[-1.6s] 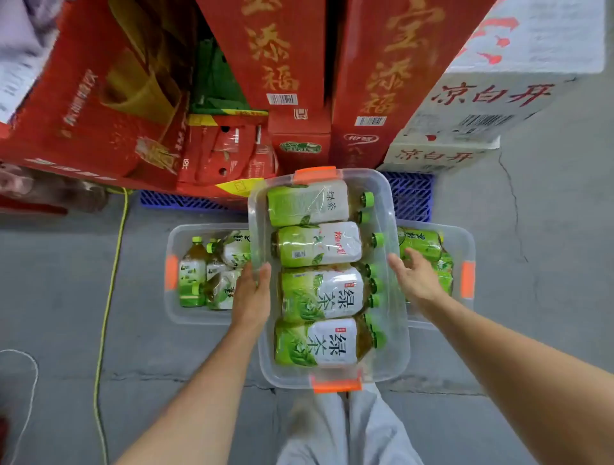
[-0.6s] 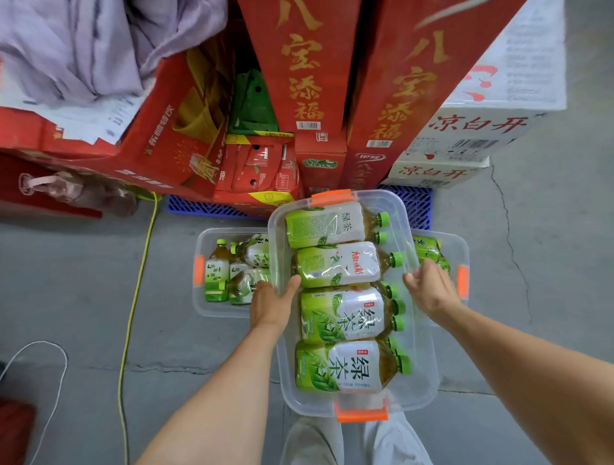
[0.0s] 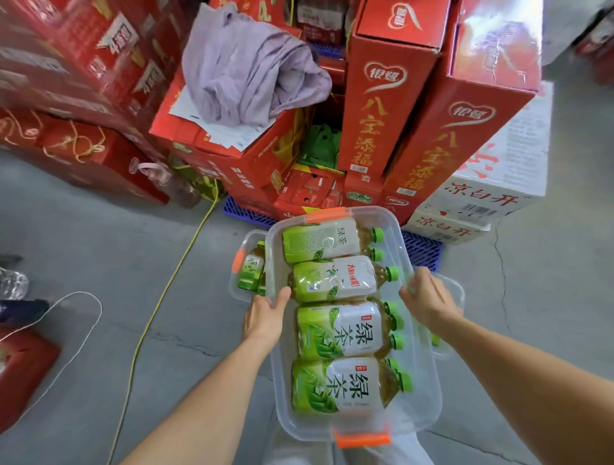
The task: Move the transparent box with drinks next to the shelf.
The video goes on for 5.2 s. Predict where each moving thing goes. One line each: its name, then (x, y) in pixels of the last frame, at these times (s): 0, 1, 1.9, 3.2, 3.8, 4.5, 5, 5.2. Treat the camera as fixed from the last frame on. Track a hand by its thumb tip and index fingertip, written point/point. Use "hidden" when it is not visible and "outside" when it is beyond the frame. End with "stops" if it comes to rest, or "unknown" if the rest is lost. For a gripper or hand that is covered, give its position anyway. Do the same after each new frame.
clear plastic box of white-label green tea bottles: (353, 324) outside outside hidden hidden hidden hidden hidden
large white-label green tea bottle: (345, 384) outside outside hidden hidden hidden hidden hidden
large white-label green tea bottle: (343, 329) outside outside hidden hidden hidden hidden hidden
left hand: (285, 286)/(273, 309) outside outside unknown
right hand: (408, 287)/(416, 289) outside outside unknown

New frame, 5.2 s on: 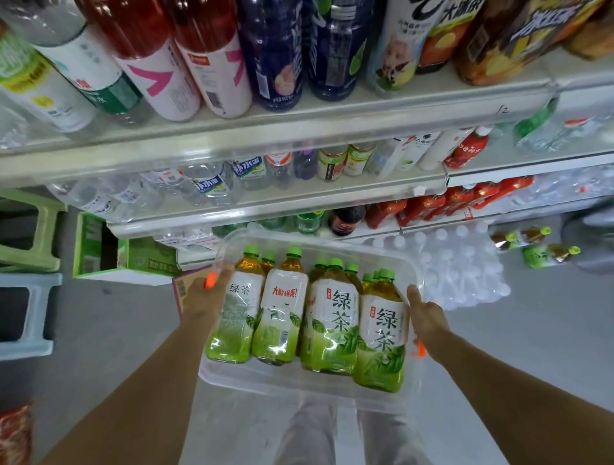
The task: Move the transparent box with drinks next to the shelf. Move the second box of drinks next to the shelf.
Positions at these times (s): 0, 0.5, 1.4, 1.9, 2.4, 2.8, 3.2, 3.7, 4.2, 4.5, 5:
clear plastic box of white-label green tea bottles: (312, 321) (307, 319) (292, 334) (292, 334) hidden hidden hidden hidden hidden hidden hidden
large white-label green tea bottle: (381, 334) (373, 311) (372, 306) (372, 306) hidden hidden hidden hidden hidden hidden hidden
large white-label green tea bottle: (331, 319) (323, 311) (312, 309) (312, 309) hidden hidden hidden hidden hidden hidden hidden
left hand: (228, 263)/(222, 285) (208, 290)/(204, 313) (255, 269)/(226, 253) (578, 441)/(530, 345) unknown
right hand: (410, 284)/(409, 313) (393, 257)/(397, 281) (385, 276)/(399, 260) outside unknown

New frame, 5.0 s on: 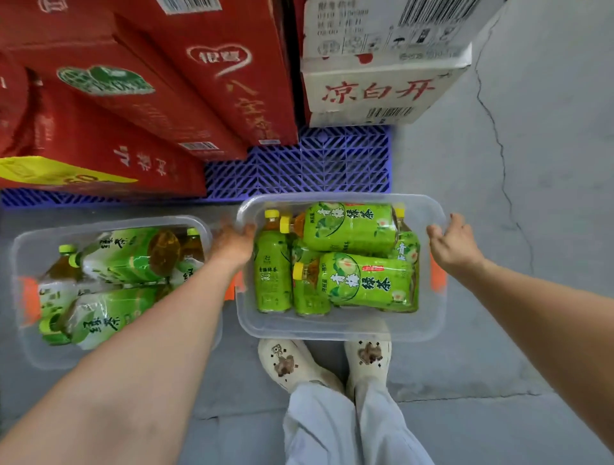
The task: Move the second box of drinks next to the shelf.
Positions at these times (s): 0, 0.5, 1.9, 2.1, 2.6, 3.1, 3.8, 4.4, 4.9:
clear plastic box of yellow-capped green bottles: (342, 267) (342, 268) outside outside outside outside outside outside outside
left hand: (250, 222)/(229, 225) (256, 228)/(231, 236) outside unknown
right hand: (428, 223)/(450, 223) (430, 233)/(434, 252) outside unknown

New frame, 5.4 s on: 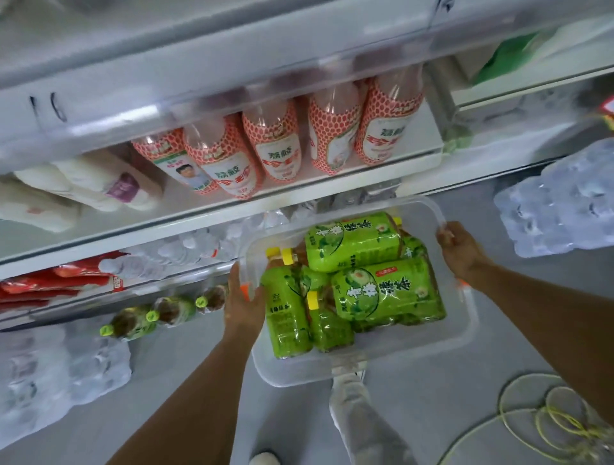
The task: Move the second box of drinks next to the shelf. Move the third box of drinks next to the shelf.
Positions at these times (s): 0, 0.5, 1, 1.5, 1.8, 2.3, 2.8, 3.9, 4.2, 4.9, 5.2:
left hand: (262, 286)/(237, 262) (268, 292)/(245, 264) (258, 369)/(246, 290) unknown
right hand: (438, 226)/(438, 234) (430, 254)/(449, 239) (467, 399)/(470, 360) unknown

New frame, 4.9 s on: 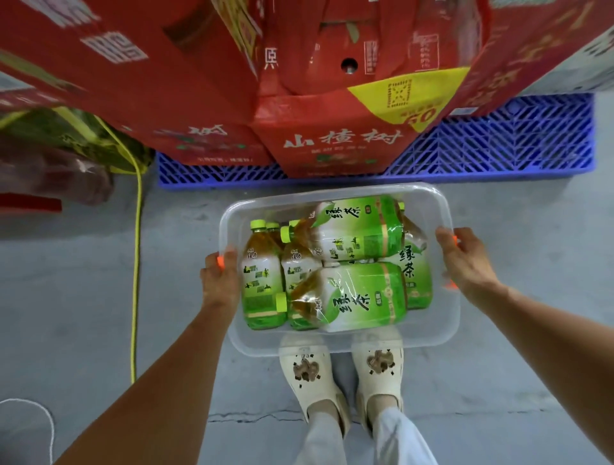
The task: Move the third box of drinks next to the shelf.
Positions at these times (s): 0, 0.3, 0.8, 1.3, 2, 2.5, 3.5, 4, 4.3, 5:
clear plastic box of lime-capped green-and-white bottles: (338, 270) (337, 272) (359, 348) hidden hidden hidden hidden hidden hidden hidden
left hand: (230, 243)/(228, 256) (222, 248)/(223, 256) (176, 324)/(166, 297) unknown
right hand: (438, 225)/(441, 241) (440, 223)/(442, 245) (519, 261)/(521, 281) unknown

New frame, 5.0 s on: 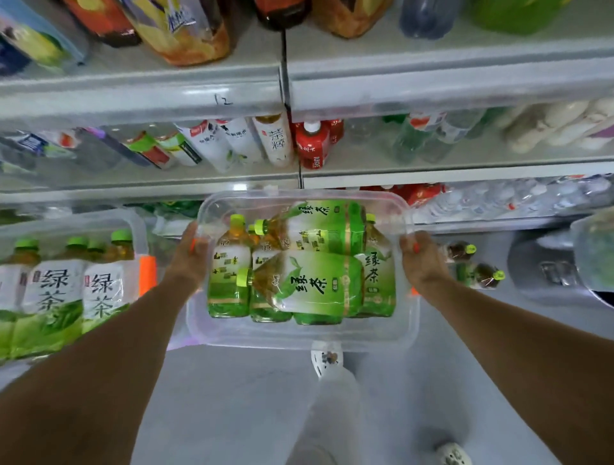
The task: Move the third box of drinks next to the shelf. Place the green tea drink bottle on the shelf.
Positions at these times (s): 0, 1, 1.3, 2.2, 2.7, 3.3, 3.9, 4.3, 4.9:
large white-label green tea bottle: (107, 288) (107, 288) (107, 288) (107, 288) (107, 288) (107, 288) (81, 307) (88, 308) outside
large white-label green tea bottle: (53, 299) (53, 299) (53, 299) (53, 299) (53, 299) (53, 299) (48, 317) (38, 318) outside
left hand: (203, 236)/(193, 223) (207, 239)/(196, 230) (228, 262)/(203, 239) outside/(1, 314) outside/(8, 272) (63, 247)/(64, 240) (29, 243)/(55, 241) (31, 311)/(44, 252) outside
right hand: (407, 235)/(408, 244) (389, 235)/(401, 235) (375, 256)/(393, 221) (126, 296)/(133, 272) (80, 269)/(99, 250) (93, 241)/(133, 228) (55, 241)/(62, 242) (42, 325)/(71, 271) outside

